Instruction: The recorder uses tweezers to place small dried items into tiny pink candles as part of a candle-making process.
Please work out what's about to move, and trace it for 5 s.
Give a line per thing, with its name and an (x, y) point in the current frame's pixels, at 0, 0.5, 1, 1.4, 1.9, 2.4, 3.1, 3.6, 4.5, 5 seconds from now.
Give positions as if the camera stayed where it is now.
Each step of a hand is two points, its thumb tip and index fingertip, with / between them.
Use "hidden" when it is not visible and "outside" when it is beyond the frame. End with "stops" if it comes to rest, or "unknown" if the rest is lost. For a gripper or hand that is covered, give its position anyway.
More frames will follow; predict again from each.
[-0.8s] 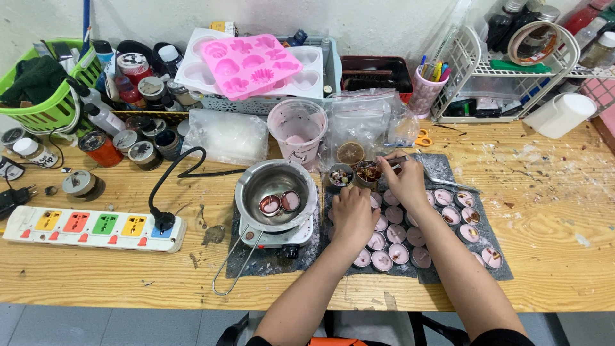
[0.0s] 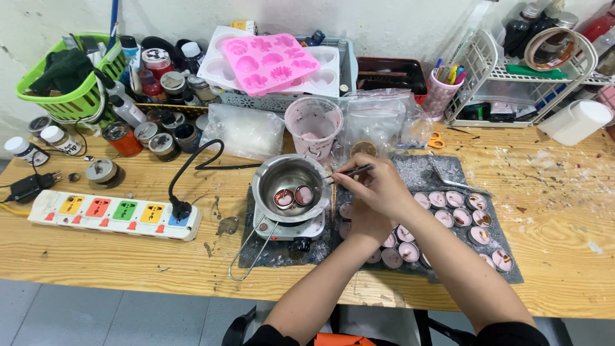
metal tweezers: (351, 172) (441, 175) (531, 220) (510, 246) (494, 231) (496, 257) (509, 239) (506, 220) (478, 222) (455, 215)
pink tealight candle with dried petals: (503, 259) (503, 259) (503, 259) (502, 262) hidden hidden (486, 248) (480, 241) hidden hidden
pink tealight candle with brown dried piece: (487, 261) (487, 261) (487, 261) (487, 261) (487, 261) (487, 266) (480, 261) (474, 264) (474, 264) hidden
left hand: (398, 203)/(386, 177) (412, 222)/(409, 192) (449, 279)/(465, 260) (446, 267)/(464, 243) (450, 245)/(451, 220) (460, 261)/(467, 233) (466, 272)/(467, 247) (435, 262)/(436, 229) (432, 242)/(418, 198) (431, 245)/(415, 200)
right hand: (339, 177)/(343, 172) (423, 180)/(424, 171) (517, 213)/(515, 210) (491, 240)/(490, 238) (470, 241)/(489, 232) (478, 276)/(490, 245) (483, 257)/(502, 240) (484, 229)/(500, 221) (464, 218)/(476, 209) (435, 245)/(449, 224)

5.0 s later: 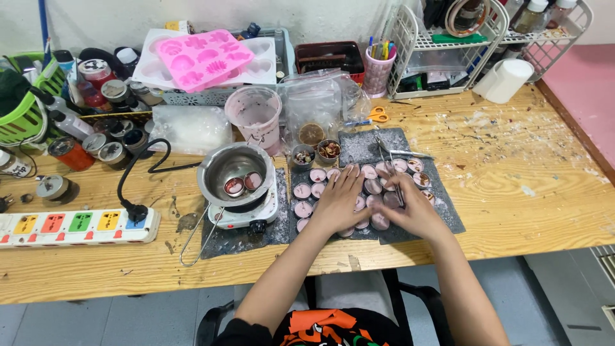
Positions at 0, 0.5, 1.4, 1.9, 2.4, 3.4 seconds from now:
metal tweezers: (392, 176) (392, 205) (420, 203) (419, 201) (383, 215) (376, 234)
left hand: (377, 208)/(360, 170) (349, 245)/(334, 185) (337, 237)/(323, 207) (324, 236)/(315, 215) (336, 236)/(318, 210) (296, 246)/(288, 234)
right hand: (379, 207)/(389, 185) (376, 235)/(383, 205) (392, 214)/(416, 193) (392, 227)/(418, 193) (351, 236)/(375, 207) (361, 227)/(361, 215)

